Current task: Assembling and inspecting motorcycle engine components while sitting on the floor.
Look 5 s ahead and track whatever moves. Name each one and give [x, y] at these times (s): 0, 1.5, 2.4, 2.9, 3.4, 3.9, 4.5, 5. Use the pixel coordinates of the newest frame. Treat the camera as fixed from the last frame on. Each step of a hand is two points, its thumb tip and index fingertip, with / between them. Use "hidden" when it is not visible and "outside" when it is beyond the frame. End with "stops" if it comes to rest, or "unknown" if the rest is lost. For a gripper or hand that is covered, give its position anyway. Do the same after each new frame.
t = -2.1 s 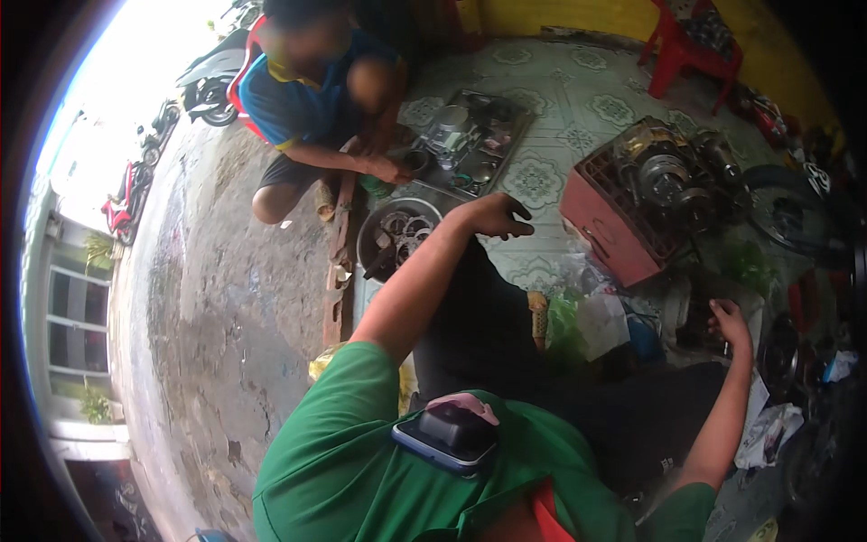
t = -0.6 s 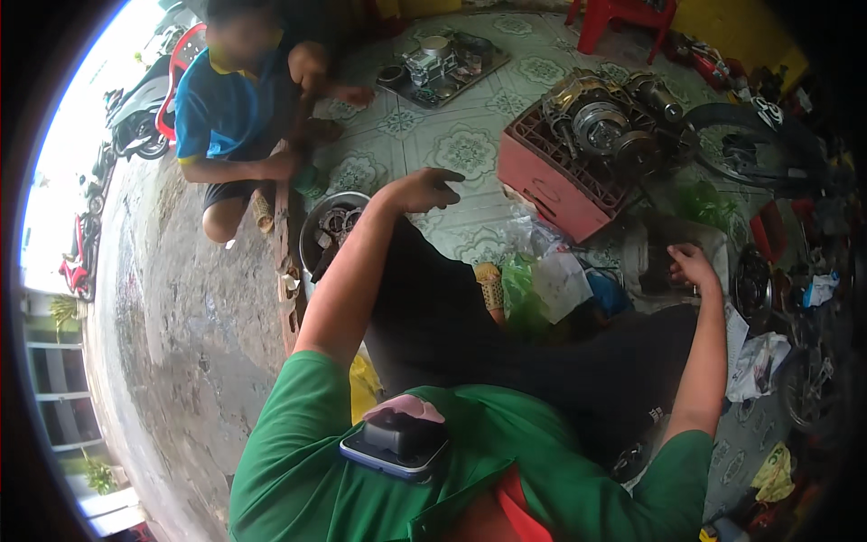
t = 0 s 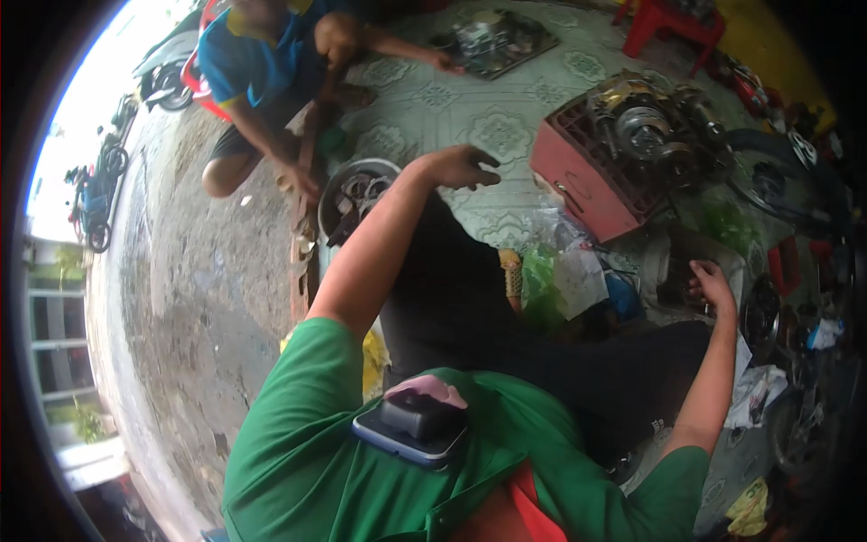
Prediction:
motorcycle engine block: [656, 129] [656, 129] [656, 129] [656, 129] [656, 129] [660, 133] [662, 141] [653, 153]
left hand: [499, 182]/[498, 165] [502, 179]/[493, 168] [500, 178]/[494, 169] [500, 178]/[495, 169] [499, 179]/[492, 168] [506, 180]/[497, 169] [505, 175]/[499, 168] [523, 177]/[513, 166]
right hand: [693, 261]/[693, 264] [693, 263]/[693, 268] [690, 262]/[690, 266] [690, 262]/[691, 268] [711, 238]/[715, 243] [697, 96]/[720, 97] [698, 112]/[726, 121] [705, 139]/[729, 137]

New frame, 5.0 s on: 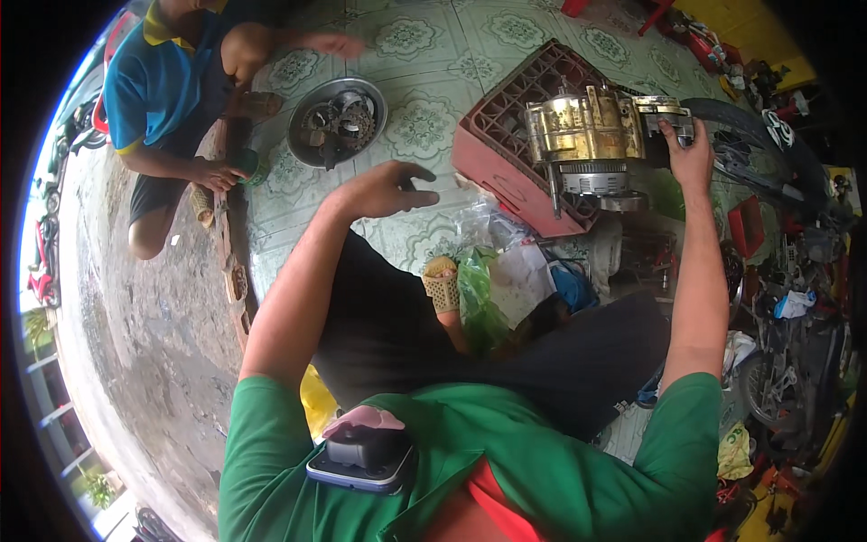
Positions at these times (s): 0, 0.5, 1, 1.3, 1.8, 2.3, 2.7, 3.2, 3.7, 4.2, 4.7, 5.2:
motorcycle engine block: [596, 140] [586, 138] [584, 150] [574, 153] [559, 151] stops
red plastic crate: [528, 146] [526, 137] [524, 144] [486, 185] [470, 215] stops
left hand: [437, 200]/[427, 179] [500, 95]/[480, 97] [479, 173]/[456, 172] [500, 249]/[475, 255] [441, 134]/[466, 139] [405, 121]/[400, 108] [390, 129]/[379, 116] [402, 118]/[389, 106] [408, 123]/[402, 117] [413, 123]/[407, 121] stops
right hand: [661, 121]/[689, 115] [651, 109]/[685, 127] [638, 88]/[654, 80] [591, 60]/[584, 47] [688, 192]/[690, 187] [654, 253]/[656, 259] [645, 240]/[649, 245] [652, 248]/[654, 253] stops

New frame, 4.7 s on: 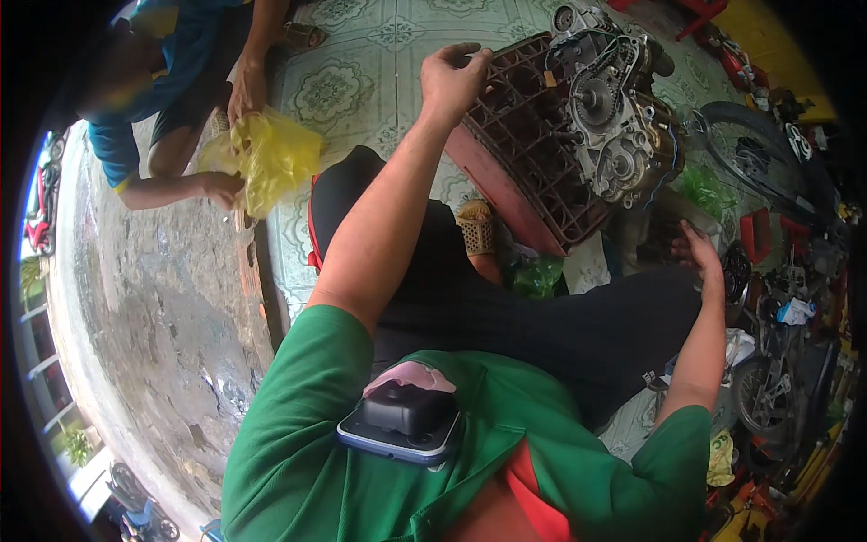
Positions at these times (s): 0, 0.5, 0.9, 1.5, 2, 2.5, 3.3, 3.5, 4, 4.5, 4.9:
left hand: [492, 50]/[481, 52] [490, 52]/[480, 53] [491, 53]/[482, 53] [484, 51]/[483, 59] [488, 52]/[480, 55] [581, 102]/[568, 84] [601, 82]/[585, 63] [557, 80]/[546, 68] [472, 111]/[466, 98] [473, 101]/[462, 91] [470, 103]/[456, 90]
right hand: [683, 219]/[679, 227] [683, 218]/[679, 226] [682, 219]/[679, 226] [683, 218]/[678, 226] [683, 217]/[679, 224] [684, 220]/[680, 228] [699, 273]/[689, 278] [692, 263]/[686, 270] [681, 233]/[677, 240] [683, 243]/[679, 250] [682, 241]/[679, 249]

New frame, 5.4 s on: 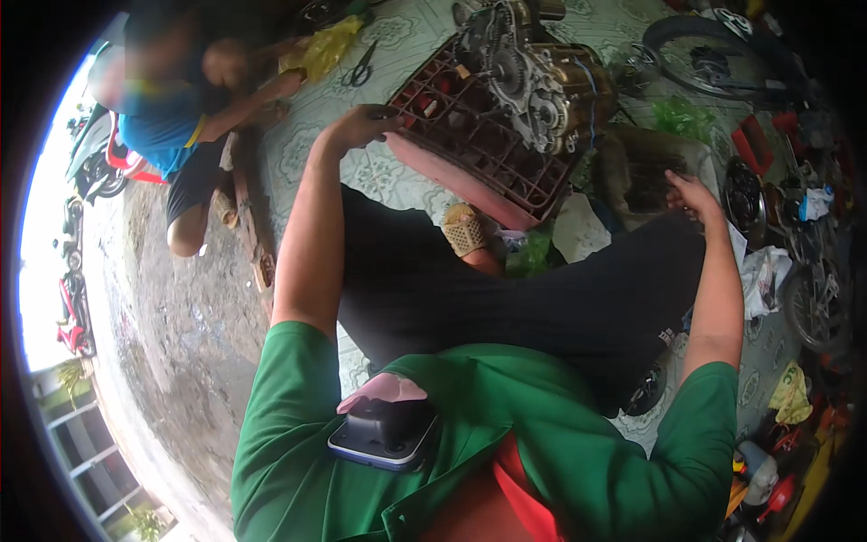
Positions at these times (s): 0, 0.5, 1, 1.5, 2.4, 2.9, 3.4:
left hand: [403, 122]/[396, 115] [401, 122]/[396, 116] [401, 121]/[396, 119] [403, 121]/[398, 115] [406, 120]/[400, 114] [407, 122]/[401, 115] [416, 101]/[414, 93]
right hand: [665, 169]/[668, 179] [664, 170]/[667, 178] [665, 170]/[669, 177] [665, 170]/[669, 178] [668, 168]/[670, 181] [654, 147]/[657, 155] [562, 193]/[553, 204]

